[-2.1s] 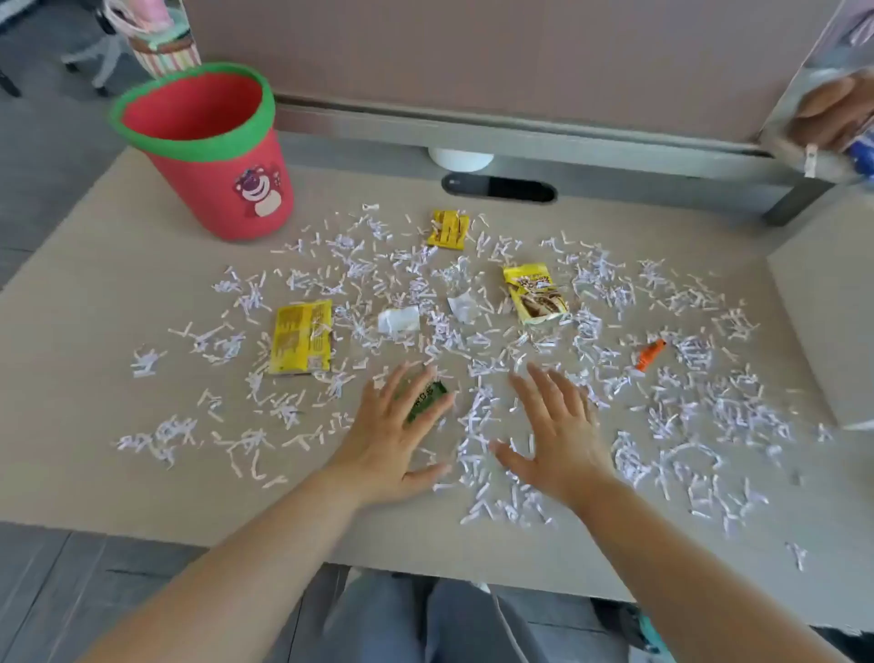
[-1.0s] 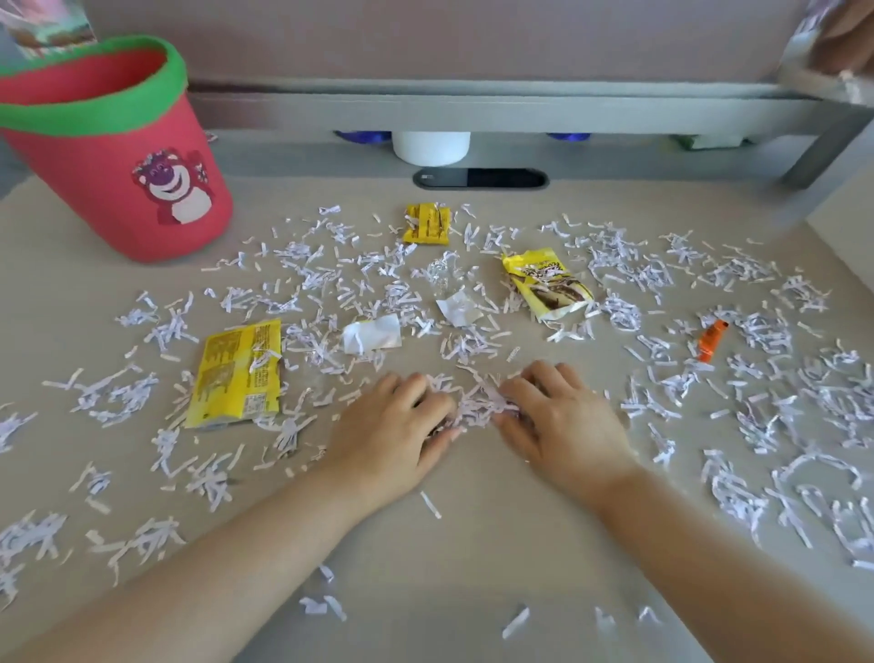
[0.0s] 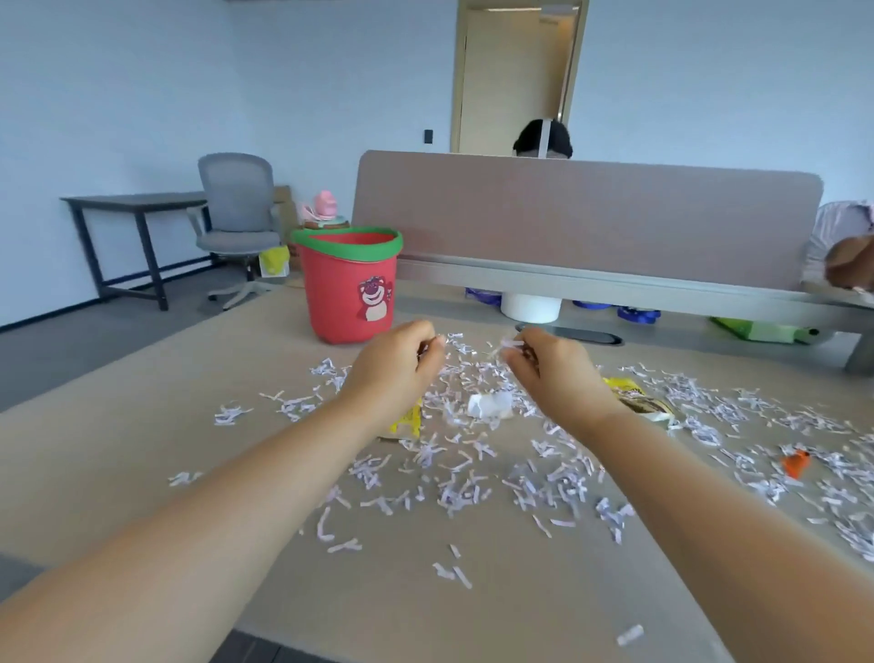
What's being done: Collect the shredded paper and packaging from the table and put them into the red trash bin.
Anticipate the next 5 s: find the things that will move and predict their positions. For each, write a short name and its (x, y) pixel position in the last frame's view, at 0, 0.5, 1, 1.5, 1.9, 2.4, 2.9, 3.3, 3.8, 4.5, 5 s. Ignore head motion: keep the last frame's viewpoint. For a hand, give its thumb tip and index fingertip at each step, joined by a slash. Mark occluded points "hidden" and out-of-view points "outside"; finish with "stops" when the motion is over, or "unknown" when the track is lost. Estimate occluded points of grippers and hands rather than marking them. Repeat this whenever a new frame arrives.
large yellow packet: (407, 422) (407, 422) (407, 422) (407, 422) (407, 422) (407, 422) (407, 422) (407, 422) (407, 422) (407, 422) (399, 402)
handful of shredded paper: (513, 343) (399, 252) (409, 244) (403, 243) (369, 231) (205, 170) hidden hidden hidden hidden hidden
handful of shredded paper: (426, 347) (348, 242) (368, 220) hidden hidden hidden hidden hidden hidden hidden hidden
left hand: (440, 336)/(425, 361) (355, 230)/(345, 250) (374, 214)/(365, 227) (369, 230)/(373, 207) (310, 262)/(306, 257) (181, 282)/(181, 275) (159, 283)/(161, 261) (157, 290)/(160, 251) (235, 491)/(220, 428) (382, 535)/(354, 428) (410, 438)/(424, 396)
right hand: (505, 343)/(517, 355) (401, 250)/(416, 259) (410, 249)/(422, 258) (404, 245)/(414, 254) (368, 233)/(378, 244) (198, 166)/(216, 182) (191, 250)/(187, 249) (212, 239)/(205, 229) (340, 391)/(333, 374) (413, 548)/(467, 434) (421, 427)/(439, 379)

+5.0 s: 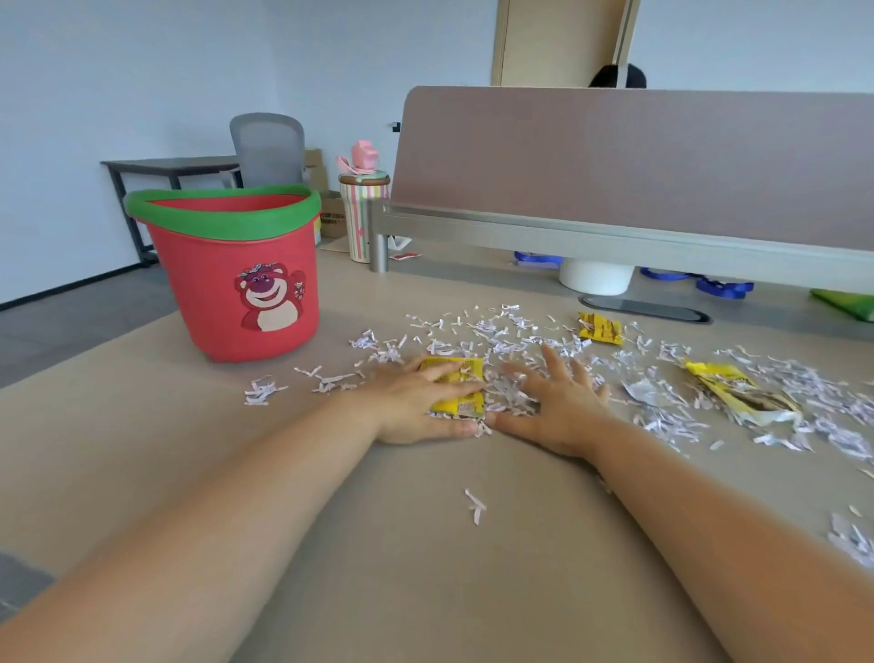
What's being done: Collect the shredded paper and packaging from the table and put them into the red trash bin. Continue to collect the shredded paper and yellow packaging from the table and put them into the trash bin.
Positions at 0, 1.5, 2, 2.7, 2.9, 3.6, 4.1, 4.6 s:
large yellow packet: (456, 385) (253, 103) hidden hidden hidden hidden hidden hidden
white plastic wrapper: hidden (320, 57) (284, 79) (264, 74) (246, 61) hidden hidden hidden
left hand: (471, 429)/(484, 379) (255, 101)/(247, 130) (273, 212)/(262, 216) (229, 187)/(240, 193) (186, 182)/(219, 186) (162, 191)/(143, 186) (169, 190)/(169, 186) (333, 391)/(289, 355)
right hand: (485, 417)/(502, 360) (298, 95)/(335, 126) (263, 118)/(296, 147) (248, 119)/(273, 149) (227, 105)/(247, 131) (217, 206)/(223, 188) (248, 176)/(237, 172) (429, 356)/(425, 337)

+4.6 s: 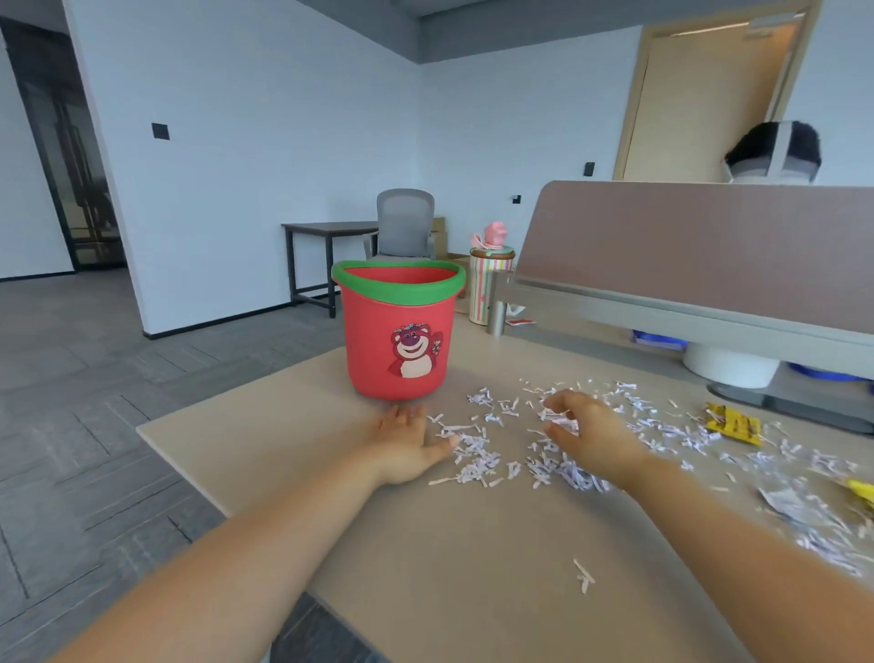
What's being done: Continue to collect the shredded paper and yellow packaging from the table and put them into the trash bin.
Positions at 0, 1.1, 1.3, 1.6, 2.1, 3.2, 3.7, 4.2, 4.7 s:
handful of shredded paper: (474, 455) (474, 455) (474, 455) (474, 455) (553, 451) (437, 227) hidden hidden hidden
handful of shredded paper: hidden (594, 417) (575, 412) (574, 410) (584, 453) (494, 214) (443, 204) (414, 237) hidden
left hand: (455, 439)/(420, 400) (559, 426)/(545, 381) (558, 392)/(540, 363) (565, 412)/(566, 384) (562, 461)/(566, 416) (445, 222)/(425, 233) (415, 277)/(415, 274) (374, 257)/(354, 276) (357, 254)/(350, 279)
right hand: (546, 423)/(542, 403) (581, 440)/(616, 390) (577, 423)/(593, 374) (576, 437)/(566, 389) (565, 469)/(573, 440) (473, 197)/(480, 223) (434, 192)/(437, 213) (389, 209)/(395, 224) (411, 248)/(391, 247)

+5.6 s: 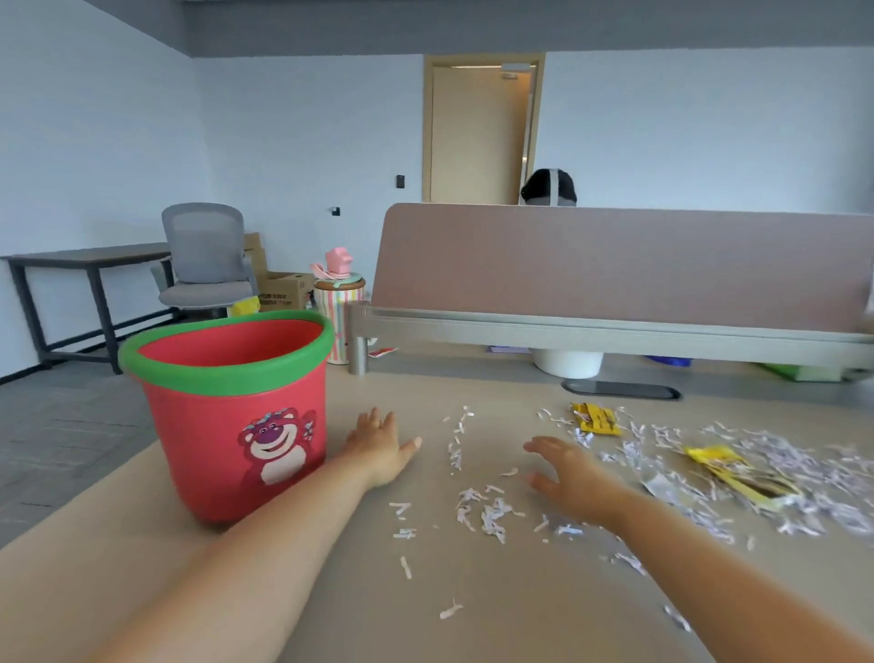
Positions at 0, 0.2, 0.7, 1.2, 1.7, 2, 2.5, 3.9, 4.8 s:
yellow and brown snack wrapper: (744, 477) (744, 477) (744, 477) (744, 477) (744, 477) (744, 477) (744, 477) (727, 475) (579, 341)
handful of shredded paper: (485, 511) (485, 511) (485, 511) (501, 532) (647, 559) (678, 586) (737, 579) (708, 498) (527, 335)
left hand: (417, 438)/(387, 411) (453, 441)/(433, 418) (443, 509)/(416, 464) (529, 637)/(466, 505) (692, 598)/(627, 505) outside/(647, 526) outside/(708, 520) (711, 496)/(695, 482) (529, 318)/(510, 348)
right hand: (525, 471)/(519, 440) (551, 464)/(546, 434) (572, 505)/(547, 494) (722, 591)/(708, 543) outside outside/(840, 634) outside (730, 498)/(721, 470) (586, 312)/(581, 333)

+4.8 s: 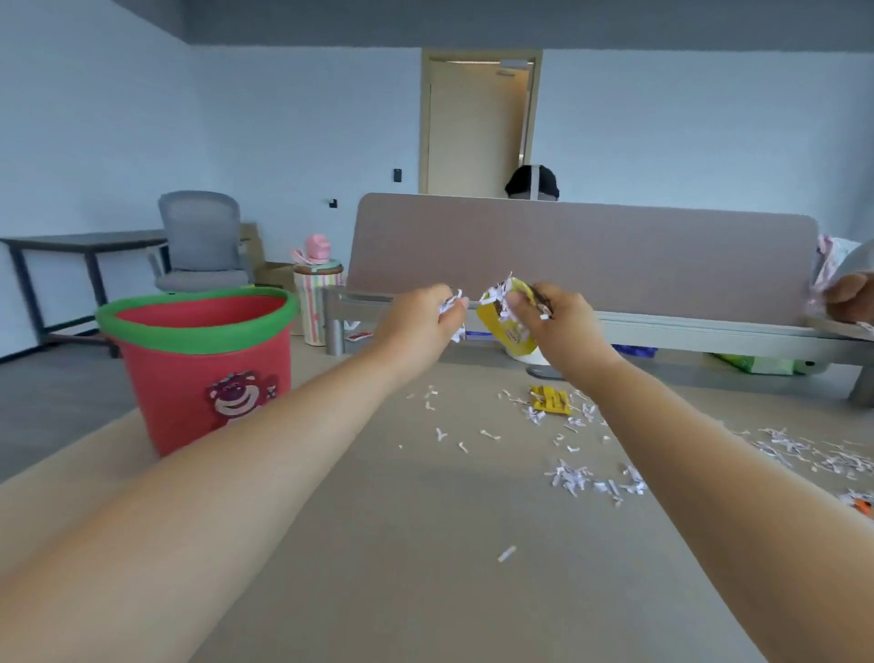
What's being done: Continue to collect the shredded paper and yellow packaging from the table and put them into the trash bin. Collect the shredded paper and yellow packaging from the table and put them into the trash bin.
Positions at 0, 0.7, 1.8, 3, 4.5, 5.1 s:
yellow and brown snack wrapper: (508, 319) (273, 248) (189, 274) hidden hidden hidden
small yellow wrapper: (550, 401) (550, 401) (550, 401) (550, 401) (547, 457) (584, 471)
handful of shredded paper: (453, 309) (222, 320) hidden hidden hidden hidden
pile of shredded paper: hidden hidden hidden hidden (577, 486) (654, 487)
left hand: (459, 295)/(436, 319) (251, 294)/(238, 307) (149, 296)/(123, 330) (202, 291)/(195, 309) (441, 421)/(441, 401) (554, 523)/(528, 447)
right hand: (507, 289)/(507, 309) (275, 220)/(281, 244) (181, 292)/(199, 274) (286, 284)/(268, 282) (543, 440)/(535, 446) (672, 493)/(652, 484)

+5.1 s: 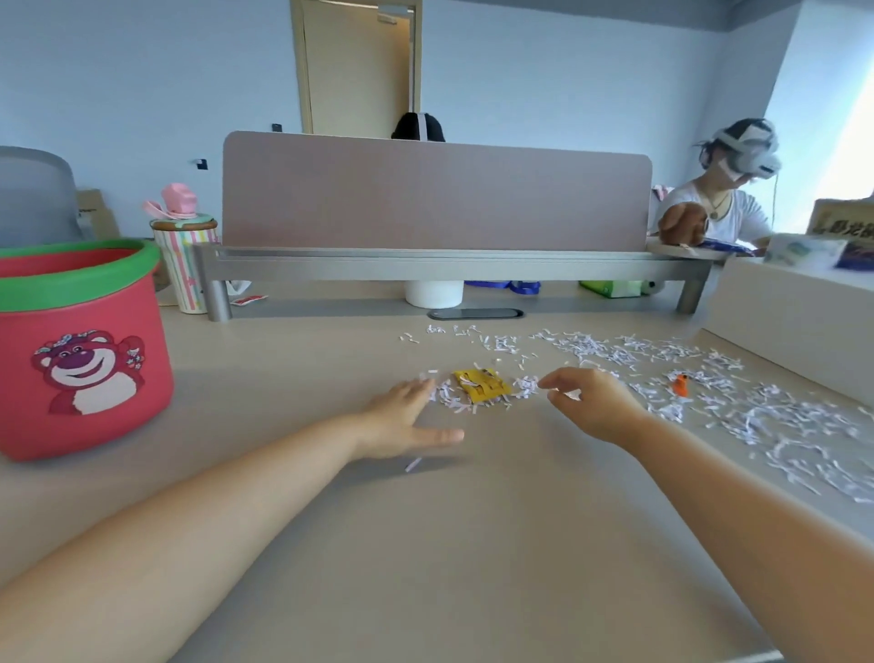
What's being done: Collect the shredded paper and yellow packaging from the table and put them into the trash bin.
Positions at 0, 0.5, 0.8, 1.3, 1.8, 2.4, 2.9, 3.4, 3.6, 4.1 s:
small yellow wrapper: (481, 385) (506, 386) (538, 391) (540, 389) (515, 371) (532, 399) (532, 399) (532, 399) (536, 392) (503, 382)
pile of shredded paper: (471, 396) (471, 396) (471, 396) (471, 396) (471, 396) (471, 396) (471, 396) (558, 363) (574, 365) (555, 354)
left hand: (457, 433)/(431, 374) (518, 405)/(485, 369) (538, 411)/(514, 371) (504, 394)/(461, 348) (449, 339)/(426, 316) (476, 339)/(464, 326) (493, 341)/(504, 336) (525, 404)/(512, 339) (555, 395)/(545, 343) (531, 378)/(519, 365)
right hand: (552, 391)/(538, 388) (670, 431)/(680, 404) (647, 439)/(685, 423) (563, 422)/(587, 380) (515, 348)/(508, 332) (554, 329)/(550, 326) (532, 335)/(518, 337) (564, 375)/(562, 339) (568, 413)/(571, 354) (537, 370)/(536, 364)

